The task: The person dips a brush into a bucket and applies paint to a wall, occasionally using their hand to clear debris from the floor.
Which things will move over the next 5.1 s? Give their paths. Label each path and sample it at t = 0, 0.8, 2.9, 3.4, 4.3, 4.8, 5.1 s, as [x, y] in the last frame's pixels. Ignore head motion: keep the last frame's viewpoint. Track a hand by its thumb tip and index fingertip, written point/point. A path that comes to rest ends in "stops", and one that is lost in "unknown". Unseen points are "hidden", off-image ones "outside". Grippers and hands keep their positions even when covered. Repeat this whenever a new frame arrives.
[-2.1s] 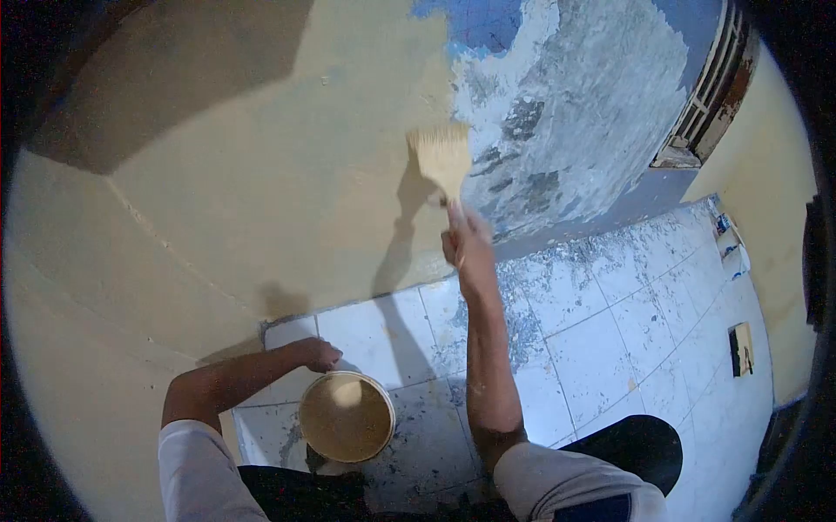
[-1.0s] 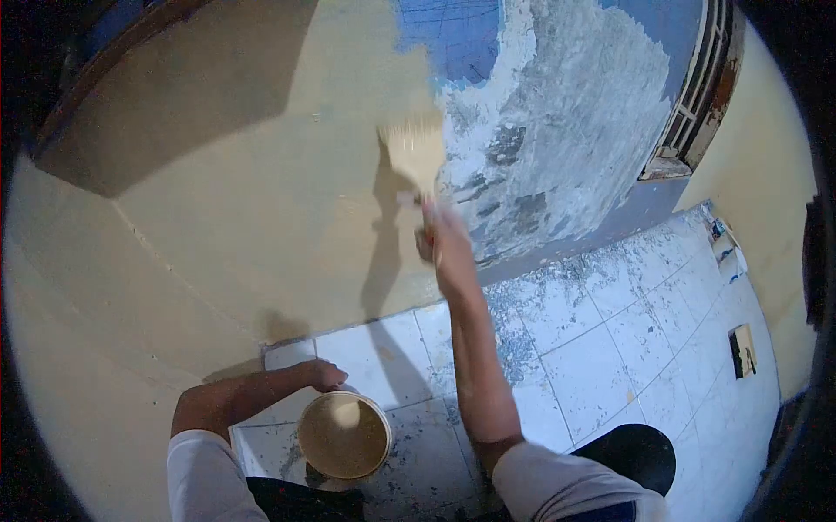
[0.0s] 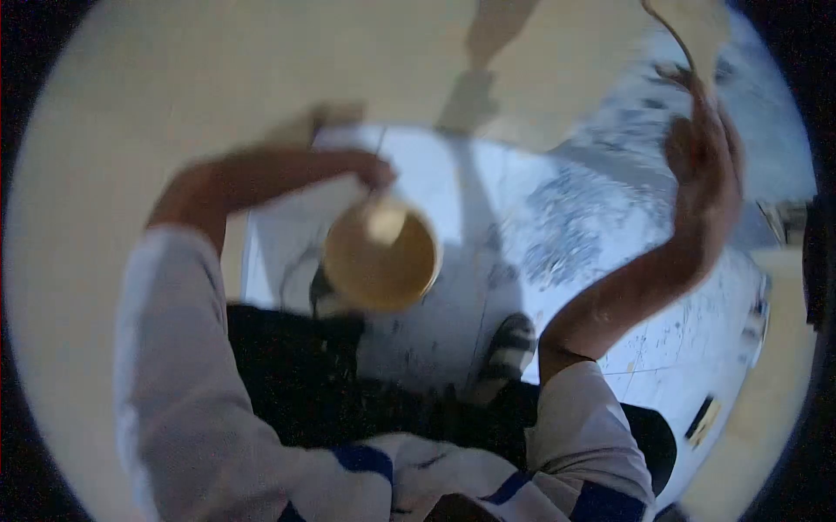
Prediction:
wide paint brush: [696, 29] [370, 221] [372, 243] [372, 237] [401, 185] [420, 86] outside
paint bucket: [381, 253] [394, 258] hidden hidden [398, 259] [393, 259] [384, 253]
left hand: [376, 195]/[379, 188] [354, 196]/[358, 182] unknown
right hand: [697, 99]/[678, 71] [373, 248]/[378, 242] [381, 270]/[384, 265] [385, 268]/[382, 260] [455, 178]/[471, 197] [482, 115]/[485, 150] [622, 47]/[583, 56]

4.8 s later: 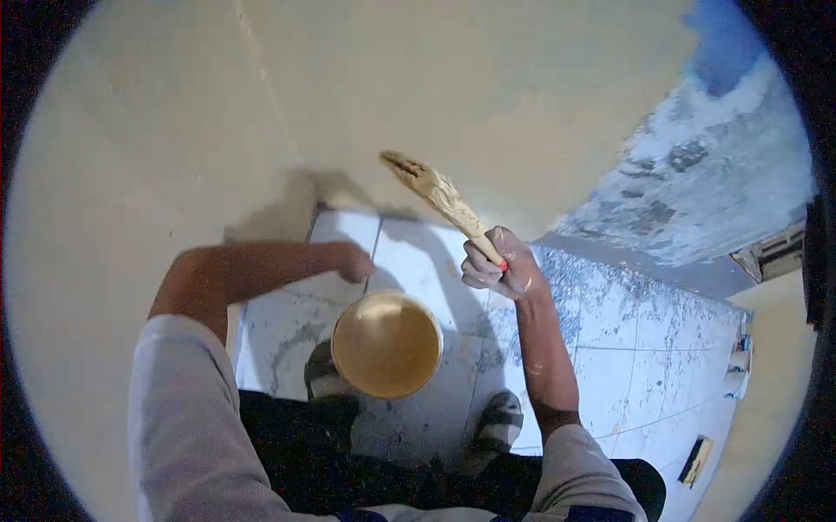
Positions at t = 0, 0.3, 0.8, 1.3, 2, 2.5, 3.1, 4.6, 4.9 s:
wide paint brush: [441, 198] [619, 100] hidden hidden hidden hidden [640, 119] hidden [644, 12]
left hand: [354, 278]/[355, 275] [356, 281]/[358, 274] [377, 288]/[382, 276] [366, 279]/[370, 269] [367, 281]/[370, 271] [367, 280]/[371, 272] [370, 284]/[373, 275] stops
right hand: [496, 231]/[494, 261] [624, 179]/[591, 188] [760, 74]/[731, 38] [733, 69]/[720, 54] [734, 58]/[717, 40] [744, 54]/[725, 35] [628, 176]/[614, 165] unknown

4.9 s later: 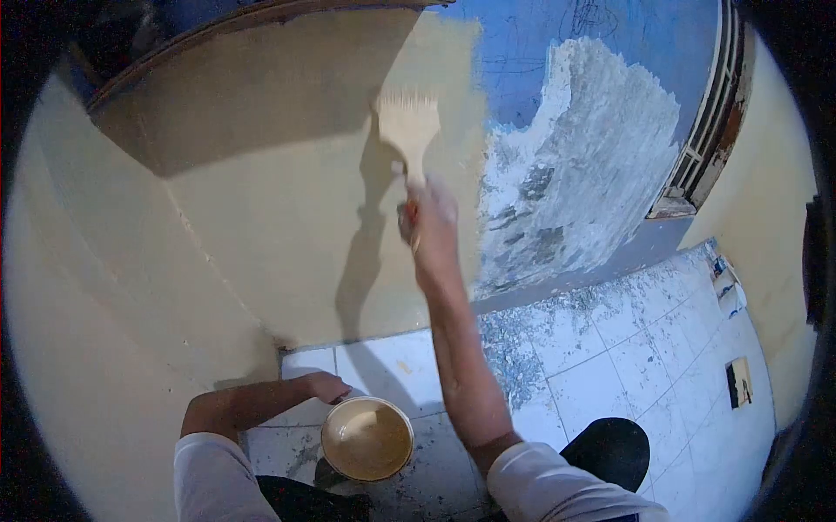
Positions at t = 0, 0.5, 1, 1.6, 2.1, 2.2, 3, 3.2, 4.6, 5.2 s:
wide paint brush: [410, 133] [369, 257] [322, 96] [393, 319] [448, 105] [462, 70] [450, 256] [458, 189] [449, 227] [440, 298]
right hand: [413, 183]/[407, 190] [364, 289]/[363, 291] [320, 146]/[314, 147] [392, 332]/[387, 336] [449, 143]/[432, 144] [463, 108]/[441, 110] [453, 285]/[446, 286] [461, 216]/[449, 218] [450, 252]/[438, 262] [442, 320]/[430, 333]

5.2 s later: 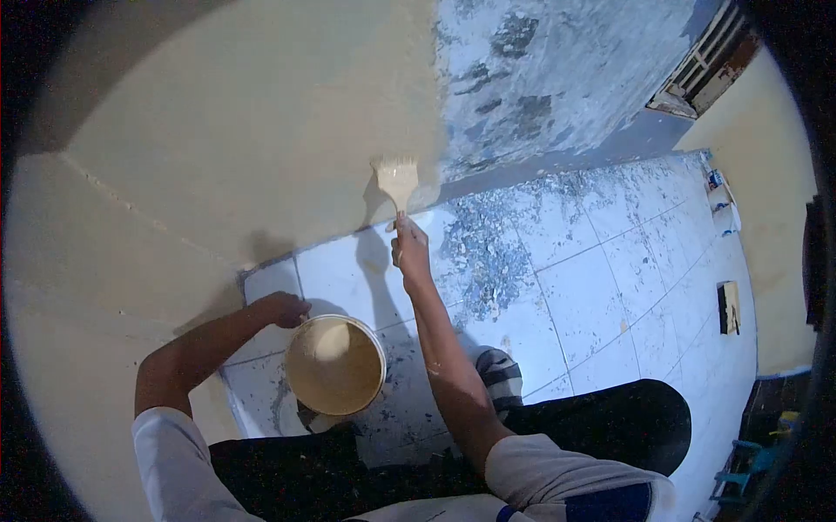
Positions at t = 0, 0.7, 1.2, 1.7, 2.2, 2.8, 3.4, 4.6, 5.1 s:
wide paint brush: [398, 184] [407, 198] [410, 171] [408, 233] [419, 157] [345, 254] [344, 221] [370, 237] [400, 155]
right hand: [403, 211]/[391, 228] [416, 220]/[410, 234] [425, 201]/[421, 226] [416, 251]/[411, 270] [434, 185]/[430, 212] [358, 273]/[356, 288] [348, 244]/[345, 259] [376, 255]/[375, 268] [405, 195]/[397, 221]

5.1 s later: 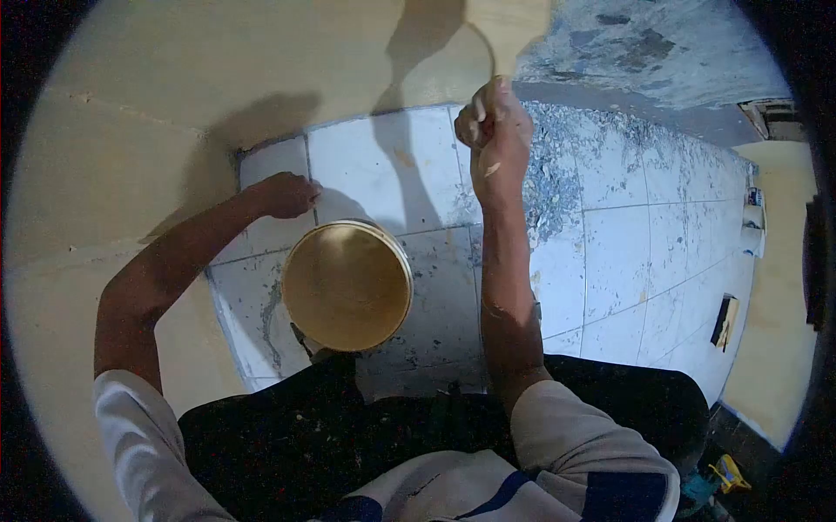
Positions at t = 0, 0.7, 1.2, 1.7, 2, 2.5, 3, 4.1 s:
wide paint brush: [507, 29] [379, 132] [304, 295] [318, 273] [321, 256] [318, 256] [314, 269] [325, 285]
paint bucket: [347, 286] [353, 279] [365, 276] [363, 272] [362, 273] [367, 269] stops
left hand: [312, 203]/[308, 197] [305, 209]/[306, 200] [299, 217]/[299, 204] stops
right hand: [500, 84]/[477, 116] [419, 156]/[421, 177] [319, 274]/[324, 248] [339, 278]/[340, 263] [351, 283]/[341, 267] [333, 277]/[331, 270] [326, 293]/[324, 284] [332, 261]/[342, 243]

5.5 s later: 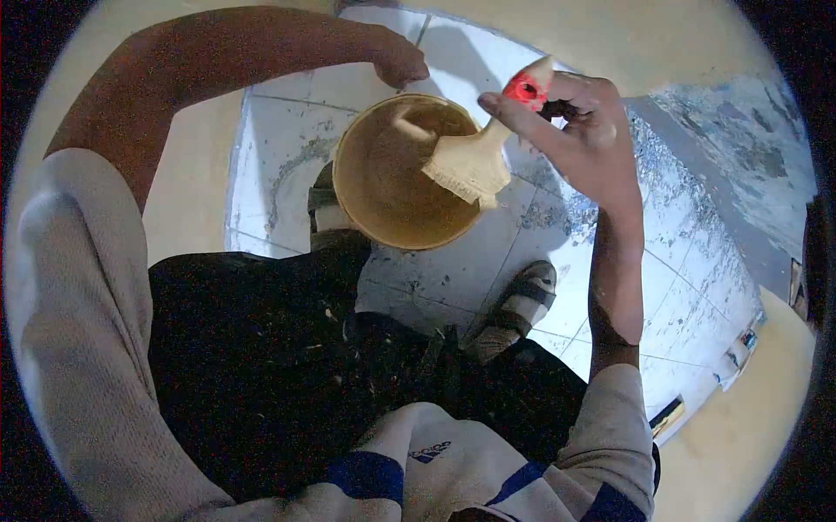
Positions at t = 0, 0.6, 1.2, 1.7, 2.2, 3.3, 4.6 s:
wide paint brush: [481, 153] [401, 142] [401, 139] [419, 150] [418, 142] [523, 67] [632, 43]
paint bucket: [411, 171] [418, 171] [423, 169] [425, 170] [423, 172] [393, 172] [502, 200]
left hand: [400, 84]/[409, 76] [389, 89]/[394, 73] [394, 87]/[396, 74] [393, 90]/[397, 75] [398, 86]/[400, 72] [407, 78]/[415, 74] [652, 101]/[641, 93]
right hand: [503, 111]/[511, 107] [403, 164]/[414, 158] [402, 170]/[401, 164] [449, 120]/[447, 117] [448, 126]/[449, 118] [593, 76]/[577, 73] [644, 114]/[632, 90]

